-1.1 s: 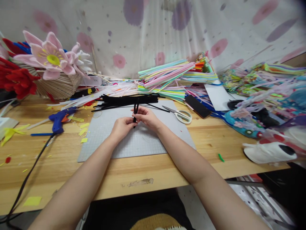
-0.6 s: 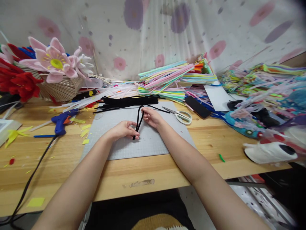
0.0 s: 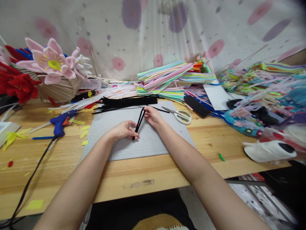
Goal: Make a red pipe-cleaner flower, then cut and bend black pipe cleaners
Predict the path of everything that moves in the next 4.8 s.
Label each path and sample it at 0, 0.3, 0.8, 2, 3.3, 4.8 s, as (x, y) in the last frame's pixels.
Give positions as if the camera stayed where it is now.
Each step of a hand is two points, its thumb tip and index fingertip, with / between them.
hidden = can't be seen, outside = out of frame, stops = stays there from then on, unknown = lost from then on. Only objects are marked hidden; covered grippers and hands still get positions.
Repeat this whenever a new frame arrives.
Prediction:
white-handled scissors: (178, 115) (178, 115) (176, 114) (152, 119) (155, 113) (176, 110)
black pipe cleaner: (139, 123) (136, 121) (124, 113) (134, 118) (142, 118) (140, 125)
left hand: (141, 136)/(137, 127) (138, 133)/(132, 125) (121, 120)/(121, 116) (135, 130)/(132, 125) (137, 130)/(135, 128) (124, 122)/(129, 116)
right hand: (144, 109)/(147, 108) (145, 109)/(146, 107) (179, 117)/(179, 111) (160, 105)/(145, 124) (166, 102)/(149, 116) (177, 113)/(177, 112)

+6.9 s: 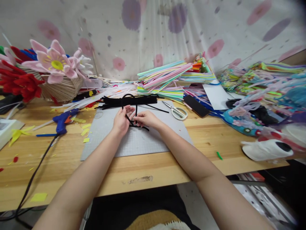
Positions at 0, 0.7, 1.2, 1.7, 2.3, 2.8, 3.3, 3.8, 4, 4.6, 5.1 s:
white-handled scissors: (175, 111) (175, 111) (175, 111) (175, 111) (175, 111) (175, 111) (175, 111) (175, 111) (175, 111) (174, 110) (162, 101)
black pipe cleaner: (129, 96) (134, 106) (126, 98) (122, 97) (126, 96) (128, 93) (136, 111) (139, 119) (140, 119) (130, 109) (127, 110)
left hand: (125, 107)/(129, 107) (136, 113)/(142, 115) (136, 115)/(140, 117) (134, 112)/(135, 115) (138, 117)/(138, 116) (136, 114)/(138, 116) (136, 121)/(133, 122) (136, 130)/(132, 130) (136, 130)/(132, 130) (122, 116)/(122, 117) (123, 116)/(123, 115)
right hand: (132, 118)/(134, 122) (131, 124)/(134, 127) (131, 123)/(134, 125) (132, 123)/(131, 124) (135, 124)/(133, 125) (133, 122)/(132, 121) (141, 114)/(141, 112) (145, 112)/(146, 110) (145, 112)/(147, 111) (177, 115)/(178, 114) (165, 96)/(158, 103)

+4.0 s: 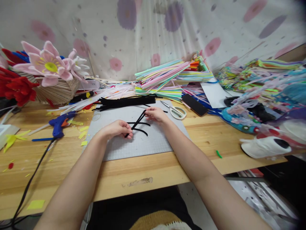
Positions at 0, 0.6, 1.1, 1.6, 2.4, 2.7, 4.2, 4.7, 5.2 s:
white-handled scissors: (174, 111) (172, 110) (160, 102) (146, 113) (149, 110) (150, 110) (172, 105) (172, 107) (174, 109)
black pipe cleaner: (138, 120) (129, 110) (125, 111) (130, 110) (136, 112) (137, 112) (140, 119) stops
left hand: (135, 132)/(131, 132) (120, 118)/(120, 118) (121, 117)/(121, 117) (127, 121)/(123, 121) (131, 123)/(128, 123) (132, 123)/(129, 123) (137, 116)/(137, 112) (137, 101)/(140, 102) (142, 104)/(146, 102)
right hand: (143, 113)/(145, 112) (176, 115)/(176, 114) (163, 96)/(156, 104) (153, 102)/(139, 119) (156, 101)/(142, 113) (156, 101)/(143, 113) (170, 107)/(173, 108) (172, 110)/(172, 108) (152, 109)/(150, 103)

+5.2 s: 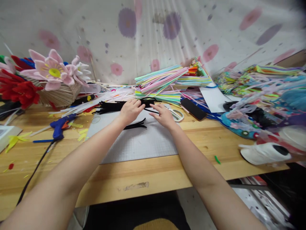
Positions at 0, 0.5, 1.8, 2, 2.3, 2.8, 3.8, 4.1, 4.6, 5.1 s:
white-handled scissors: (174, 113) (174, 113) (174, 113) (174, 113) (174, 113) (174, 113) (174, 113) (169, 112) (172, 114) (149, 112)
black pipe cleaner: (148, 110) (139, 104) (133, 114) (139, 114) (143, 115) (141, 118) (130, 115) (126, 114) (122, 112) (120, 112)
left hand: (141, 108)/(145, 106) (131, 116)/(135, 119) (139, 127)/(141, 126) (139, 130)/(142, 128) (139, 131)/(141, 129) (138, 132)/(140, 130) (126, 126)/(128, 126) (119, 120)/(121, 119) (115, 117)/(116, 115) (116, 120)/(118, 119)
right hand: (150, 113)/(149, 107) (148, 107)/(147, 107) (137, 106)/(137, 109) (142, 102)/(142, 107) (143, 102)/(143, 111) (143, 106)/(145, 108) (162, 109)/(162, 108) (172, 117)/(171, 115) (177, 118)/(176, 119) (156, 104)/(146, 115)

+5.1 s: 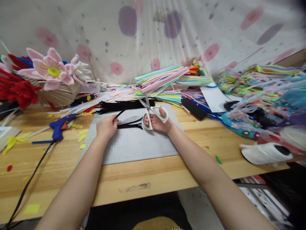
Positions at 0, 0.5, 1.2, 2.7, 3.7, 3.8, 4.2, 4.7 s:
white-handled scissors: (151, 112) (151, 116) (152, 113) (167, 114) (169, 114) (170, 115) (170, 117) (170, 117)
black pipe cleaner: (120, 112) (136, 115) (138, 115) (135, 125) stops
black pipe cleaner: hidden hidden hidden hidden (127, 94) (127, 93) (142, 101) (131, 96)
left hand: (116, 120)/(118, 119) (125, 124)/(128, 127) (127, 125)/(129, 128) (119, 121)/(123, 116) (116, 97)/(119, 94) (117, 99)/(119, 96) (132, 109)/(132, 102) (131, 117)/(135, 118)
right hand: (157, 104)/(147, 115) (155, 106)/(143, 119) (160, 104)/(148, 116) (167, 116)/(167, 114) (174, 118)/(172, 113) (174, 116)/(173, 109) (153, 109)/(151, 109) (135, 106)/(136, 107)

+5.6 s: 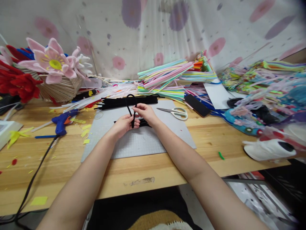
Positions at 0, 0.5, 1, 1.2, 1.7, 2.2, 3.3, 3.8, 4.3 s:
white-handled scissors: (175, 112) (175, 112) (175, 112) (175, 112) (175, 112) (173, 111) (155, 105) stops
black pipe cleaner: (131, 96) (131, 97) (138, 106) (138, 110) (136, 110) stops
left hand: (134, 117)/(138, 117) (134, 118)/(139, 118) (135, 116)/(136, 119) (133, 118)/(133, 120) (128, 116)/(130, 120) (124, 116)/(125, 119) (126, 115)/(128, 118) stops
right hand: (131, 108)/(136, 110) (131, 110)/(134, 111) (136, 105)/(137, 106) (141, 101)/(144, 104) (149, 101)/(150, 103) (177, 115)/(176, 112) (152, 98)/(141, 112) (153, 98)/(142, 110) (154, 97)/(145, 110)

